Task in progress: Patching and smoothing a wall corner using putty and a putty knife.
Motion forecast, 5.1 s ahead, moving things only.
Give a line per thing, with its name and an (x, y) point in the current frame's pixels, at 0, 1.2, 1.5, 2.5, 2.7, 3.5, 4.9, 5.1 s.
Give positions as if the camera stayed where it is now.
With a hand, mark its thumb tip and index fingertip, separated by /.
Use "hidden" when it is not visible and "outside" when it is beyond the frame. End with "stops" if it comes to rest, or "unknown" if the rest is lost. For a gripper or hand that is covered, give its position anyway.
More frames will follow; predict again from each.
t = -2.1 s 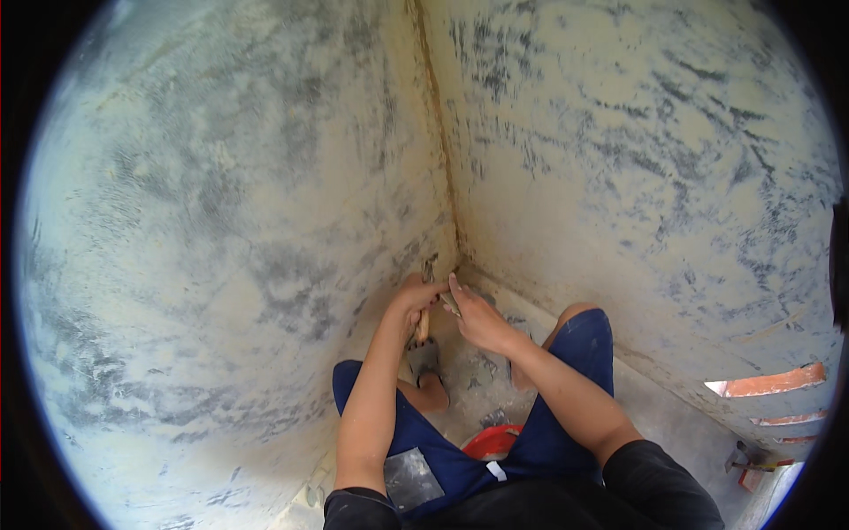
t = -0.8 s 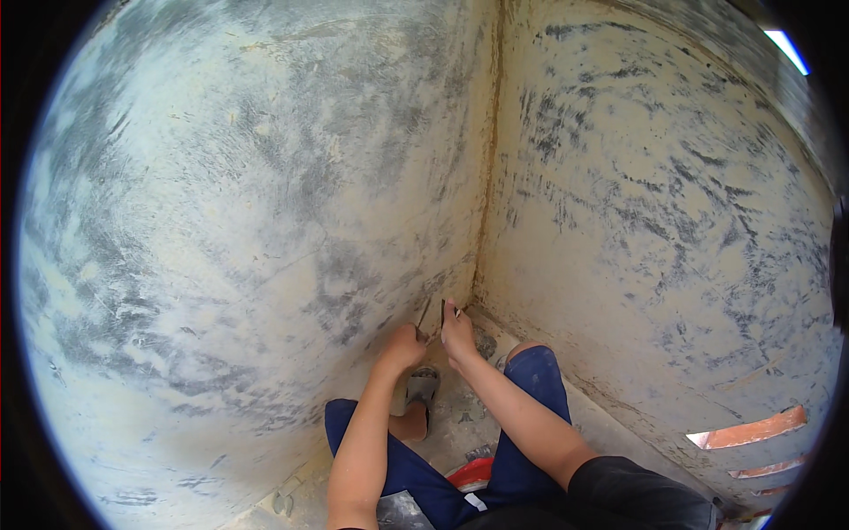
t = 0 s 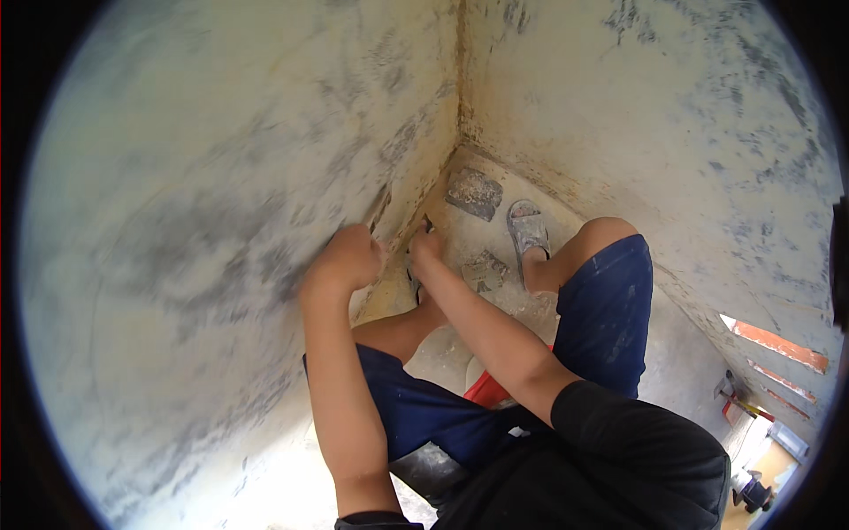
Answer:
wooden-handled putty knife: (373, 223) (374, 240) (371, 244) (372, 236) (376, 233) (375, 233) (377, 234) (383, 230)
black rectangular putty scraper: (426, 228) (403, 211) (396, 221) (408, 212) (407, 217) (424, 217) (425, 204) (420, 197)
right hand: (424, 219)/(424, 223) (410, 194)/(405, 205) (404, 202)/(397, 211) (412, 198)/(407, 209) (412, 201)/(409, 209) (427, 198)/(422, 210) (435, 189)/(428, 195) (419, 190)/(413, 199)

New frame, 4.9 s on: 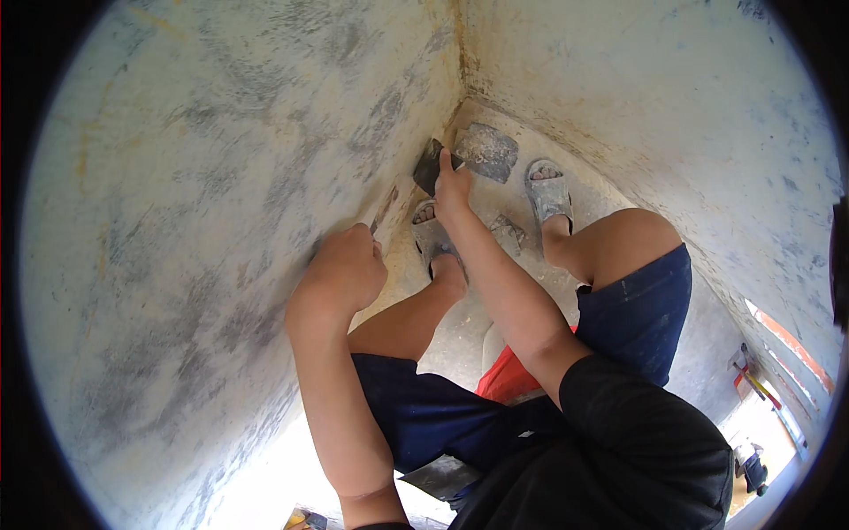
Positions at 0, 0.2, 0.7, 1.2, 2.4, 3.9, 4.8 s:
wooden-handled putty knife: (374, 225) (381, 221) (375, 229) (388, 216) (390, 184) (384, 194) (391, 209)
black rectangular putty scraper: (434, 167) (428, 161) (425, 151) (434, 141) (423, 149) (420, 156) (437, 166)
left hand: (367, 247)/(361, 252) (375, 246)/(370, 250) (373, 248)/(367, 255) (391, 229)/(377, 240) (397, 195)/(381, 200) (388, 203)/(374, 215) (391, 219)/(377, 226)
right hand: (445, 150)/(437, 156) (426, 154)/(419, 163) (426, 139)/(415, 147) (436, 137)/(423, 151) (423, 140)/(412, 153) (431, 145)/(417, 159) (433, 153)/(432, 150)

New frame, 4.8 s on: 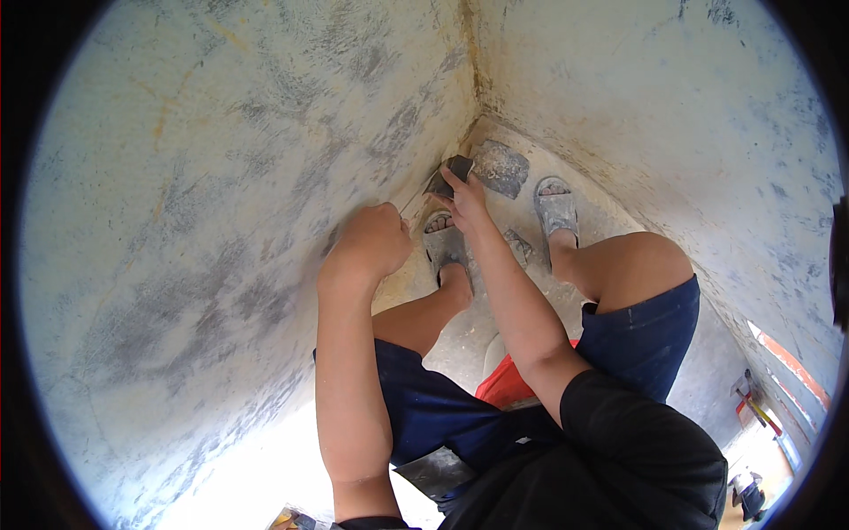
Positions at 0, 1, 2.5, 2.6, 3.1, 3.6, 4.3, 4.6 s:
wooden-handled putty knife: (402, 213) (401, 218) (405, 191) (401, 194) (404, 195) (407, 197) (405, 200) (398, 199)
black rectangular putty scraper: (448, 179) (442, 188) (440, 167) (430, 175) (441, 181) (454, 176) (441, 165) (426, 177)
left hand: (401, 222)/(388, 229) (400, 227)/(386, 235) (408, 200)/(392, 208) (408, 199)/(392, 210) unknown
right hand: (446, 166)/(445, 163) (439, 180)/(442, 173) (437, 173)/(439, 162) (434, 175)/(435, 164) (435, 168)/(435, 166) (457, 166)/(461, 172) (430, 163)/(434, 164) (420, 171)/(422, 170)

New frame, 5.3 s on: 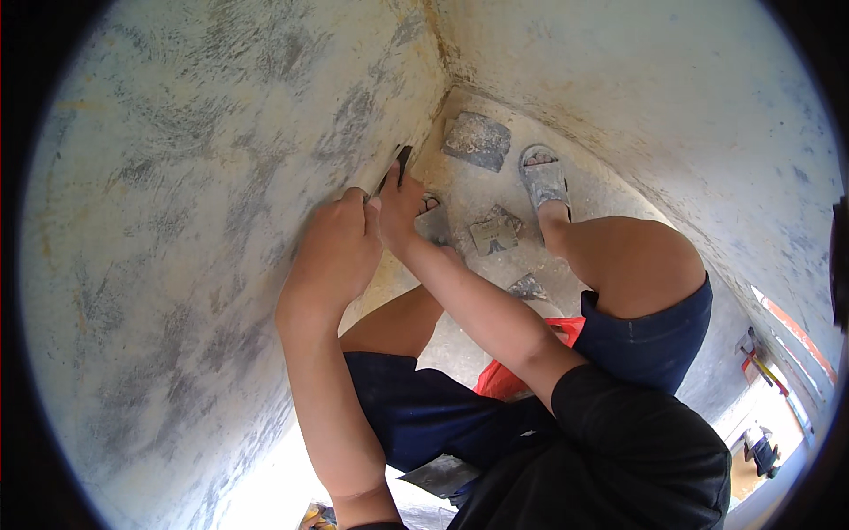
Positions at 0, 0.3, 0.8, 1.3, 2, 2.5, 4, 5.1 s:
wooden-handled putty knife: (366, 196) (363, 203) (360, 203) (367, 215) (368, 212) (355, 221) (363, 187) (373, 185)
black rectangular putty scraper: (397, 167) (394, 165) (411, 139) (420, 135) (424, 126) (386, 169) (422, 129) (404, 146)
left hand: (372, 203)/(360, 213) (369, 210)/(356, 221) (367, 209)/(354, 224) (369, 218)/(357, 234) (369, 219)/(359, 236) (356, 228)/(346, 244) (366, 200)/(361, 211) (376, 184)/(364, 190)
right hand: (389, 160)/(392, 166) (394, 158)/(388, 167) (408, 135)/(400, 144) (420, 128)/(410, 138) (421, 125)/(415, 134) (387, 158)/(384, 166) (421, 124)/(413, 131) (405, 142)/(398, 150)

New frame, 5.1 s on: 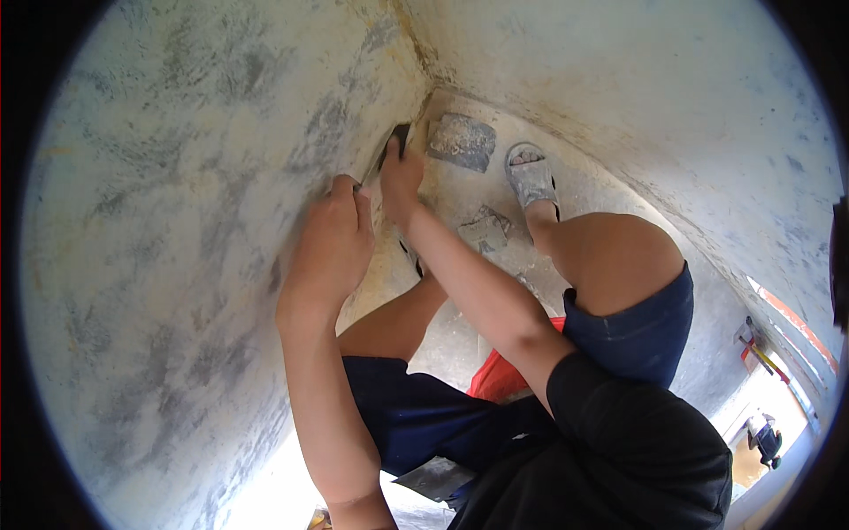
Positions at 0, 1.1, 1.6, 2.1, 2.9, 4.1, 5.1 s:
wooden-handled putty knife: (359, 185) (357, 179) (360, 185) (350, 185) hidden (476, 365) (514, 372)
black rectangular putty scraper: (394, 144) (387, 155) (417, 116) (381, 169) (458, 149) (384, 206) (438, 211)
gray square metal scraper: (435, 478) (435, 478) (435, 478) (435, 478) (435, 478) (435, 478) (495, 469)
left hand: (362, 184)/(351, 190) (362, 183)/(350, 195) (367, 192)/(356, 203) (356, 189)/(346, 200) (346, 237)/(342, 239) (464, 418)/(450, 379) (483, 423)/(488, 383)
right hand: (394, 141)/(388, 148) (391, 144)/(388, 155) (415, 112)/(403, 123) (385, 159)/(382, 167) (446, 124)/(450, 126) (402, 225)/(427, 181) (478, 262)/(481, 185)

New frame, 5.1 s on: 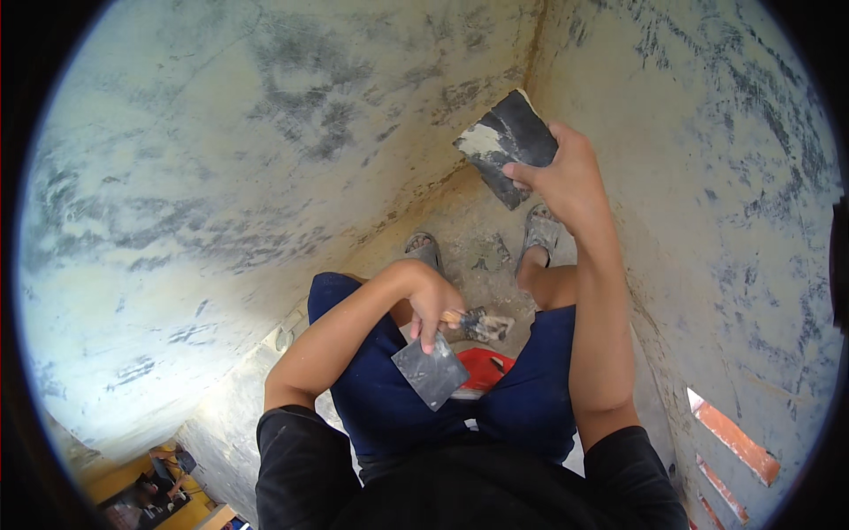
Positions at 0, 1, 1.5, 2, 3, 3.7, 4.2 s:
wooden-handled putty knife: (472, 322) (367, 263) (349, 265) (326, 266) (294, 309) (339, 288) (337, 297)
black rectangular putty scraper: (505, 140) (451, 183) (402, 215) (347, 252) (304, 290) (359, 290) (350, 299)
gray square metal scraper: (431, 370) (389, 303) (372, 308) (326, 304) (302, 334) (359, 333) (351, 345)
left hand: (427, 352)/(445, 329) (402, 282)/(387, 284) (388, 284)/(374, 288) (355, 284)/(345, 292) (332, 315)/(319, 324) (379, 306)/(360, 310) (374, 318)/(358, 318)
right hand: (511, 172)/(528, 144) (460, 195)/(461, 156) (423, 230)/(411, 218) (345, 242)/(364, 248) (299, 300)/(325, 285) (354, 285)/(381, 294) (338, 313)/(350, 307)

